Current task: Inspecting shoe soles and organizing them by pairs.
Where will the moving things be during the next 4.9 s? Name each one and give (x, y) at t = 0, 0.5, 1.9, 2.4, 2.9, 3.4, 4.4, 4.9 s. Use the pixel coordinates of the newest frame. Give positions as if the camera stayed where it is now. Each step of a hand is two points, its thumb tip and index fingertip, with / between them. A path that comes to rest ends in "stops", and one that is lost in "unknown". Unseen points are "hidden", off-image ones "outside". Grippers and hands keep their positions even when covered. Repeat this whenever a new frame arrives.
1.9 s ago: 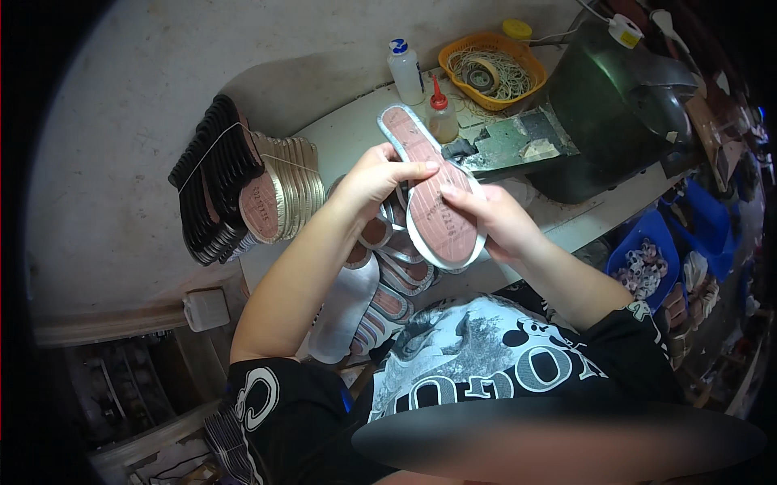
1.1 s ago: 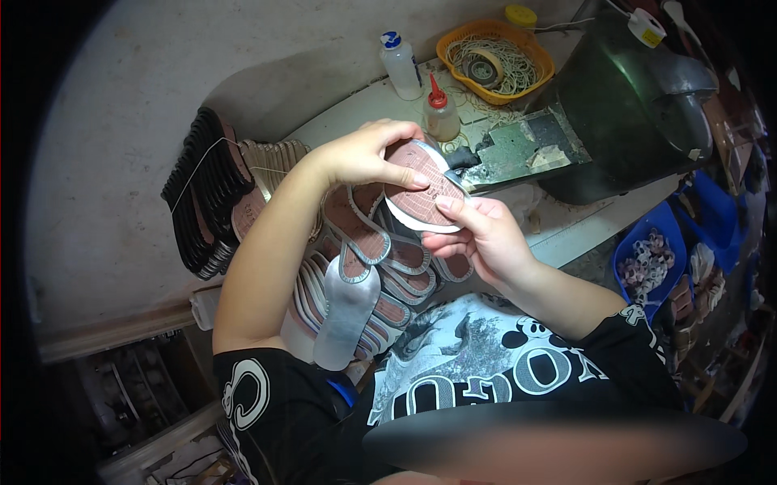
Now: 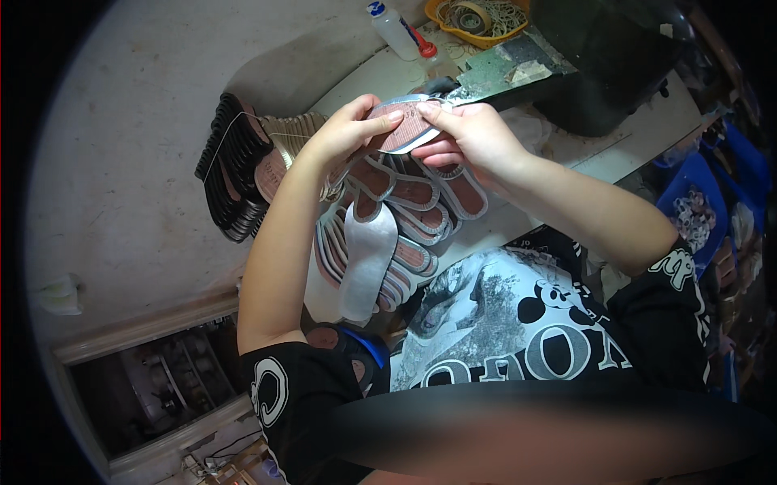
pink insole with silver edging: (401, 126) (398, 171) (432, 138) (376, 181) (338, 248) (356, 190) stops
pink insole with silver edging: hidden hidden hidden (330, 259) (330, 259) (322, 257) (305, 254) (340, 201)
left hand: (400, 117)/(391, 120) (407, 118)/(402, 143) (397, 95)/(386, 130) (344, 200)/(318, 158) (303, 211)/(332, 196) (349, 170)/(331, 162) (324, 248)/(283, 258) (343, 207)/(270, 212)
right hand: (425, 107)/(414, 122) (424, 113)/(419, 128) (464, 139)/(448, 160) (449, 231)/(438, 220) (500, 211)/(487, 220) (456, 281)/(441, 258) (490, 294)/(487, 280) (387, 209)/(380, 161)

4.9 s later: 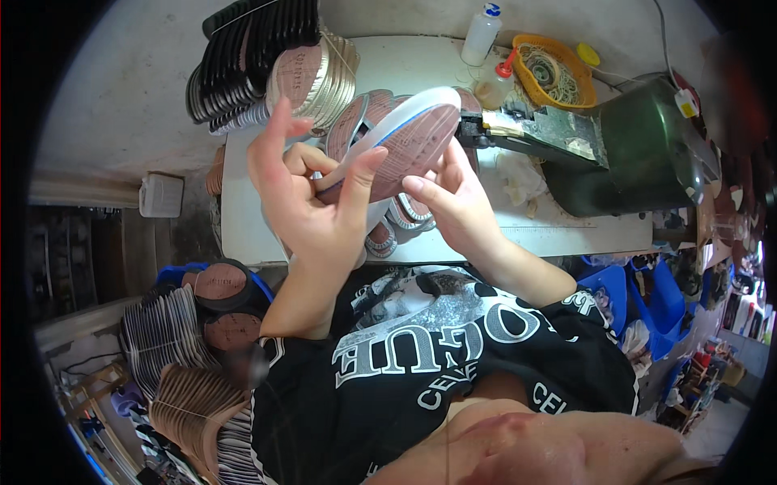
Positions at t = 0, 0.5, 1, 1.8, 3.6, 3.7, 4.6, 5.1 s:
pink insole with silver edging: (395, 148) (467, 146) (477, 136) (495, 132) (467, 171) (472, 172) (486, 130) (483, 124)
left hand: (379, 153)/(284, 103) (467, 102)/(472, 94) (465, 99)/(455, 89) (485, 75)/(478, 84) (491, 124)/(464, 145) (491, 124)/(464, 146) (492, 123)/(472, 113) (478, 102)/(447, 79)
right hand: (415, 184)/(419, 128) (502, 162)/(461, 129) (484, 146)/(477, 162) (501, 194)/(480, 204) (506, 138)/(482, 146) (506, 141)/(483, 150) (501, 148)/(478, 152) (487, 161)/(464, 163)

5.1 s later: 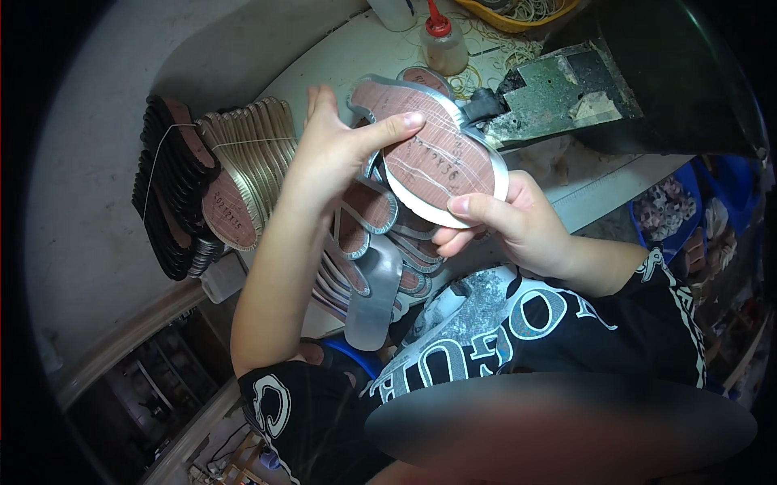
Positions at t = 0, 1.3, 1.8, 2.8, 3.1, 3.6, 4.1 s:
pink insole with silver edging: (431, 148) (404, 207) (443, 186) (360, 221) (404, 209) stops
pink insole with silver edging: hidden hidden hidden (308, 275) (304, 259) (361, 238) (446, 214)
left hand: (410, 116)/(366, 92) (394, 146)/(384, 158) (402, 151)/(397, 184) (280, 255)/(284, 267) (311, 252)/(290, 259) (414, 285)/(314, 246) (412, 176)/(408, 134)
right hand: (459, 202)/(437, 208) (425, 127)/(406, 151) (444, 180)/(427, 178) (415, 227)/(411, 199) (440, 243)/(431, 222) (432, 293)/(400, 247) (454, 212)/(419, 182)

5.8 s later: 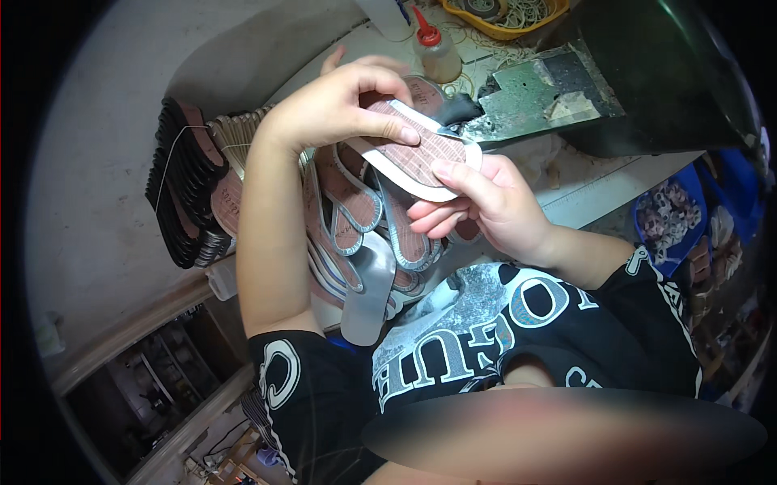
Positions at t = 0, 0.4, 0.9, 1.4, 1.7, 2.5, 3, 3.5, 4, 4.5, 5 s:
pink insole with silver edging: (407, 148) (387, 154) (378, 215) (453, 201) (439, 166) (421, 149) (409, 153) (411, 208) (454, 196) (438, 146) (327, 247)
left hand: (408, 134)/(399, 101) (404, 142)/(380, 130) (416, 148)/(400, 172) (437, 113)/(422, 162) (397, 86)/(389, 125) (420, 136)/(410, 87) (412, 141)/(394, 131) (424, 141)/(405, 166) (430, 158)/(412, 192) (393, 95)/(388, 128) (288, 223)/(318, 207)
right hand: (443, 161)/(418, 187) (448, 146)/(415, 180) (446, 134)/(420, 163) (473, 250)/(456, 242) (469, 201)/(452, 197) (446, 173)/(424, 188) (457, 145)/(422, 171) (445, 152)/(428, 167) (469, 189)/(467, 205) (476, 172)/(468, 199) (405, 307)/(427, 286)

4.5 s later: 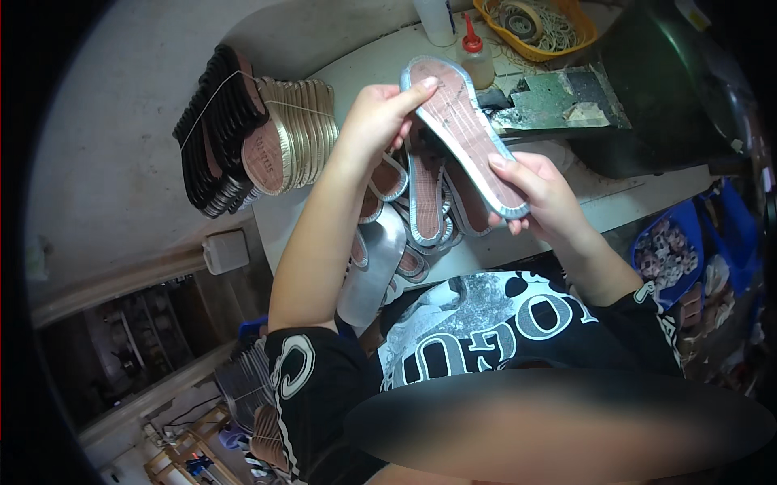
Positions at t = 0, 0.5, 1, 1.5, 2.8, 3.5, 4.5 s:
pink insole with silver edging: (465, 133) (351, 200) (339, 199) (341, 197) hidden hidden hidden
pink insole with white scribble: hidden (310, 250) (310, 250) (296, 259) (431, 181) (480, 142) (434, 119)
left hand: (432, 86)/(421, 115) (318, 171)/(351, 160) (367, 262)/(321, 253) (326, 252)/(282, 252) (394, 151)/(382, 132) (413, 82)/(418, 80) (444, 124)/(425, 108)
right hand: (495, 159)/(484, 185) (411, 277)/(436, 258) (405, 258)/(373, 223) (405, 259)/(371, 221) (451, 197)/(454, 212) (516, 198)/(488, 213) (480, 129)/(445, 153)

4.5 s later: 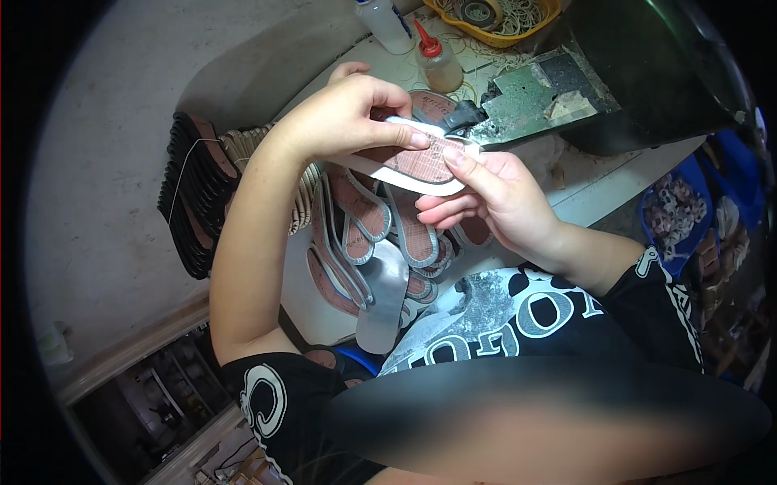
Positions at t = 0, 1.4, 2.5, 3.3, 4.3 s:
pink insole with white scribble: (401, 158) (451, 254) (478, 217) (434, 160) (407, 179)
left hand: (417, 147)/(394, 131) (431, 167)/(422, 198) (426, 133)/(391, 182) (424, 118)/(391, 106) (416, 154)/(397, 154)
right hand: (455, 150)/(425, 179) (452, 160)/(435, 178) (496, 235)/(474, 230) (459, 219)/(448, 230) (452, 154)/(437, 181)

